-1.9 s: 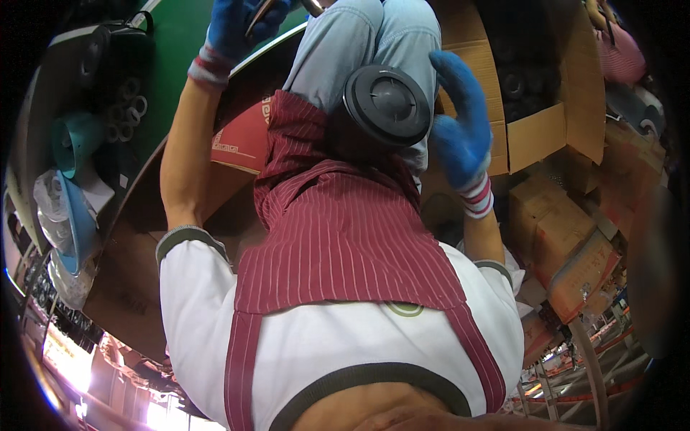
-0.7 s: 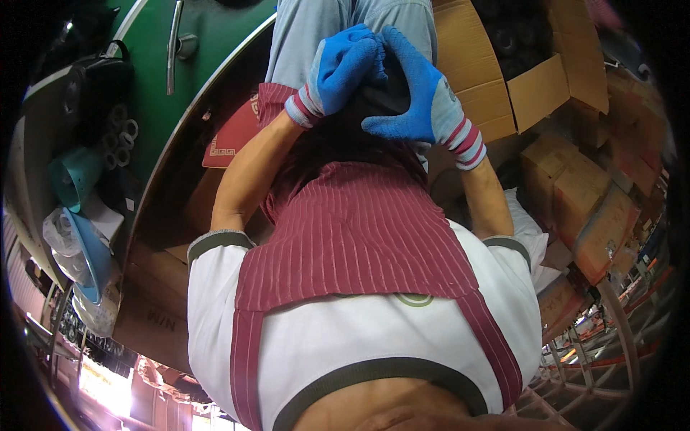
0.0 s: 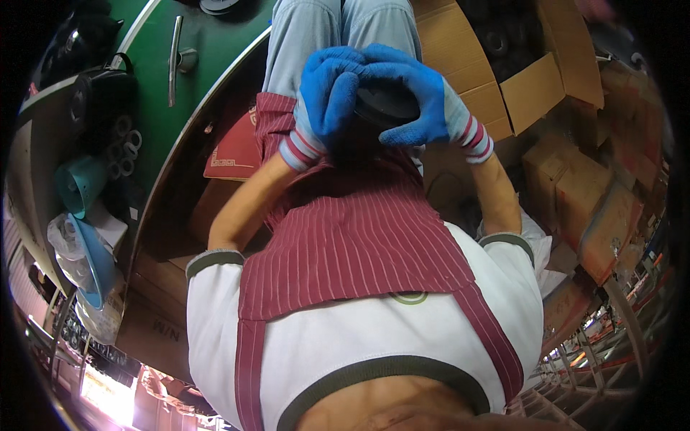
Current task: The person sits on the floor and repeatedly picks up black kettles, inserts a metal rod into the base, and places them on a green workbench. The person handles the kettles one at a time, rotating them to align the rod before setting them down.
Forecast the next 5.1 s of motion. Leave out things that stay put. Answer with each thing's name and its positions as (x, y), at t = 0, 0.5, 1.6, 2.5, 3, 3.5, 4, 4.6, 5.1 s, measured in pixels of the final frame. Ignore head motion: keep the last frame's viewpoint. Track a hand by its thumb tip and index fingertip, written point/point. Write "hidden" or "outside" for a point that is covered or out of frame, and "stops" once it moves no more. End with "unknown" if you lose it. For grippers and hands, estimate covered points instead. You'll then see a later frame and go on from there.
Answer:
black kettle: (372, 113) (378, 121) (381, 136) (369, 170) (356, 98) outside outside stops
black kettle: hidden hidden hidden hidden (81, 41) (81, 41) (81, 41) hidden (130, 37)
left hand: (359, 81)/(366, 66) (377, 86)/(384, 63) (285, 59)/(340, 107) (270, 83)/(337, 65) (304, 33)/(317, 19) unknown
right hand: (388, 130)/(373, 63) (433, 107)/(418, 82) (413, 102)/(396, 76) (461, 139)/(397, 98) (375, 140)/(390, 57) outside outside outside (200, 14)/outside

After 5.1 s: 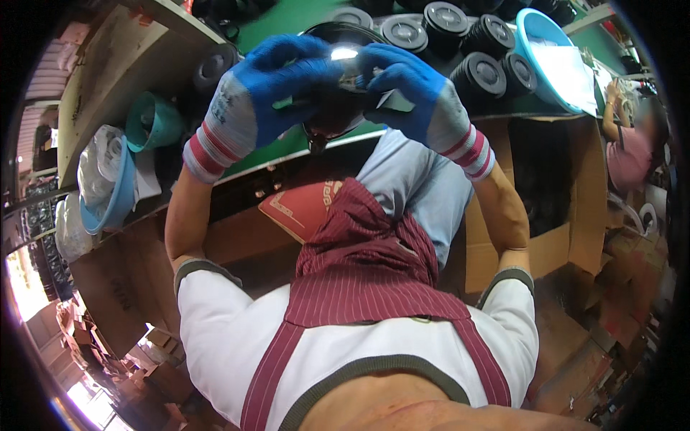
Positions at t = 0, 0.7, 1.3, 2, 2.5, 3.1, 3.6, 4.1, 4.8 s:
black kettle: (334, 86) (425, 132) (422, 147) (335, 143) (345, 141) (389, 159) (420, 157) (413, 157) (406, 149)
round black base cap: (368, 79) (368, 79) (368, 79) (370, 76) (391, 121) (457, 177) (491, 182) (488, 184) (480, 168)
left hand: (300, 92)/(321, 56) (379, 126)/(398, 80) (372, 102)/(382, 98) (334, 167)/(340, 145) (338, 162)/(346, 137) (355, 171)/(369, 144) (354, 154)/(362, 125) (343, 135)/(355, 109) (345, 149)/(359, 137)
right hand: (375, 110)/(375, 81) (456, 161)/(446, 146) (475, 198)/(480, 177) (358, 96)/(378, 60) (383, 178)/(395, 98) (435, 231)/(468, 158) (478, 222)/(503, 161) (469, 218)/(510, 146) (471, 215)/(492, 128)

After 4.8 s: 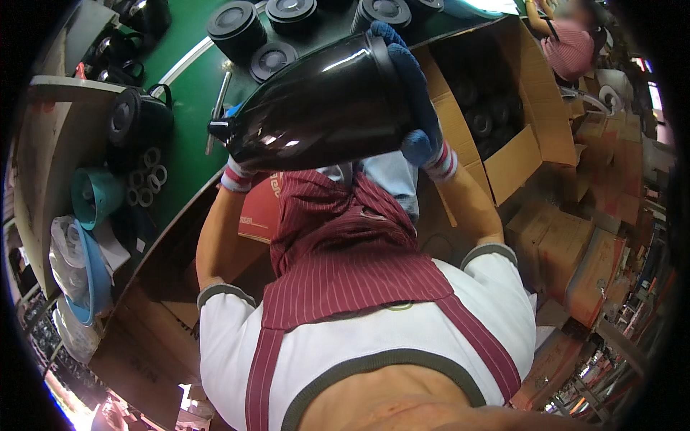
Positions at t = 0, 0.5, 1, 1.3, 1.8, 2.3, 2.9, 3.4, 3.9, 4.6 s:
black kettle: (318, 108) (318, 108) (361, 125) (432, 127) (423, 119) (452, 123) (448, 130) (358, 183) stops
metal T-handle wrench: (219, 106) (219, 106) (219, 106) (219, 106) (219, 106) (219, 106) (219, 106) (228, 103) (370, 142) (375, 149)
round black base cap: (397, 92) (399, 90) hidden hidden hidden hidden hidden (361, 169) (365, 177) (365, 177)
left hand: (267, 136)/(277, 118) (245, 141)/(262, 108) (320, 116)/(328, 76) (421, 165)/(427, 90) (403, 155)/(405, 101) (486, 182)/(446, 148) (466, 200)/(441, 149) (247, 116)/(221, 102) (357, 161)/(358, 126) (360, 157)/(362, 119)
right hand: (408, 143)/(394, 48) (426, 116)/(402, 36) (408, 125)/(410, 97) (439, 124)/(429, 108) (479, 125)/(462, 93) (460, 143)/(437, 119) (461, 153)/(438, 126) (368, 180)/(354, 136) (438, 97)/(398, 79) (373, 96)/(352, 86)

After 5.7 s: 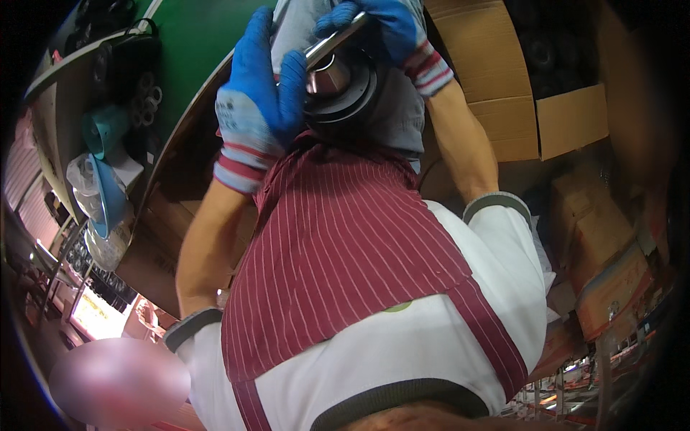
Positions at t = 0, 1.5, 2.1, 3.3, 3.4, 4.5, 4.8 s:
black kettle: (340, 106) (340, 106) (340, 106) (340, 106) (340, 106) (288, 6) outside
metal T-handle wrench: (323, 62) (317, 46) (270, 70) (283, 58) (274, 49) (166, 42) (166, 42)
round black base cap: (343, 92) (343, 92) (343, 92) (343, 92) (343, 92) (299, 21) hidden
left hand: (298, 53)/(266, 10) (333, 21)/(312, 35) (328, 22)/(301, 50) (357, 3)/(341, 10) outside/(327, 7) (245, 64)/(198, 44) (203, 55)/(96, 59)
right hand: outside (427, 26)/(392, 32) (351, 158)/(378, 133) (315, 155)/(318, 122) (324, 151)/(319, 102) (297, 83)/(292, 19) outside

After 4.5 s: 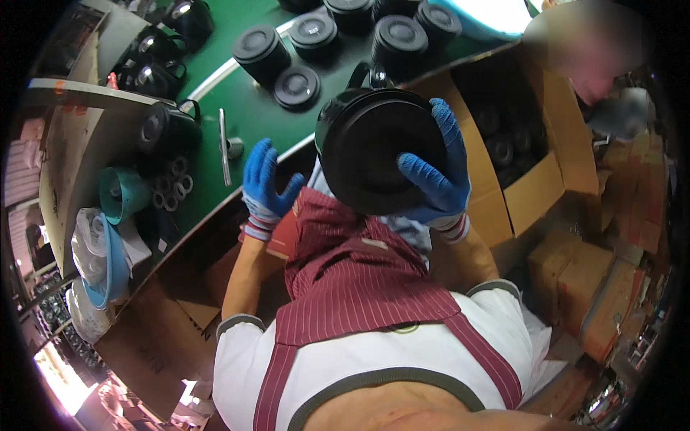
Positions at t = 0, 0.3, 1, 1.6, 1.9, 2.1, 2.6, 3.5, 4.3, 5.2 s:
black kettle: (375, 140) (298, 98) outside outside outside hidden hidden hidden hidden hidden
black kettle: (189, 22) (189, 22) (189, 22) (186, 19) (218, 102) (244, 133) (257, 177) (275, 168) (319, 143) (303, 149)
round black base cap: (296, 87) (296, 87) (296, 87) (296, 87) (295, 88) (295, 88) (293, 89) (322, 144) (384, 123) (350, 122)
left hand: (297, 176)/(271, 147) (294, 159)/(223, 113) outside (181, 40)/(178, 20) (218, 135)/(218, 104) (194, 176)/(171, 156) (240, 194)/(251, 176) (264, 180)/(256, 161) (271, 153)/(264, 127) (257, 166)/(278, 148)
right hand: (378, 194)/(399, 154) (366, 76)/(337, 69) (356, 104)/(334, 106) (281, 90)/(271, 48) (254, 123)/(233, 96) (286, 157)/(283, 118) (281, 112)/(289, 87) (322, 194)/(310, 100) (381, 123)/(369, 84) (345, 166)/(318, 84)

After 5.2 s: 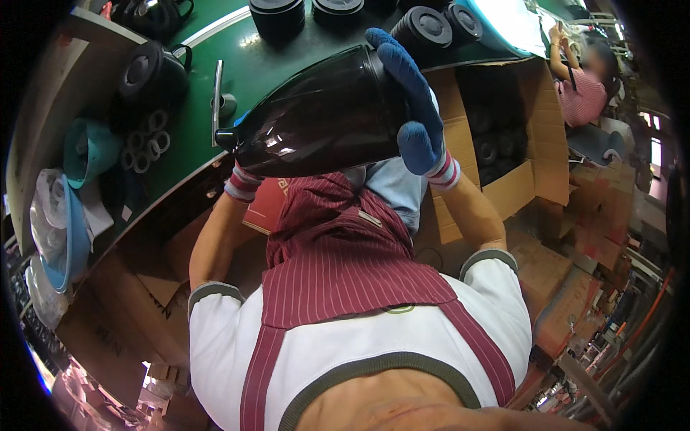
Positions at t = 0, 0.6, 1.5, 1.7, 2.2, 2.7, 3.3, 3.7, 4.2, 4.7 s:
black kettle: (318, 116) (327, 114) (363, 136) (344, 125) (344, 129) (363, 140) (378, 150) (400, 139) (462, 161) (404, 178)
round black base cap: (395, 99) (413, 97) (423, 120) (425, 126) (430, 128) (444, 144) (457, 159) (442, 160) (425, 160) (412, 161)
left hand: (248, 129)/(272, 112) (247, 130)/(259, 103) (316, 125)/(332, 96) (283, 123)/(283, 94) (276, 120)/(281, 99) (298, 124)/(303, 95) (321, 160)/(331, 133) (380, 140)/(394, 94) (443, 176)/(454, 127) (300, 122)/(290, 101)
right hand: (403, 144)/(386, 53) (425, 86)/(397, 46) (420, 106)/(398, 83) (431, 151)/(436, 86) (445, 163)/(432, 73) (440, 133)/(436, 85) (465, 173)/(457, 111) (448, 138)/(437, 116) (470, 152)/(450, 133) (423, 177)/(426, 132)

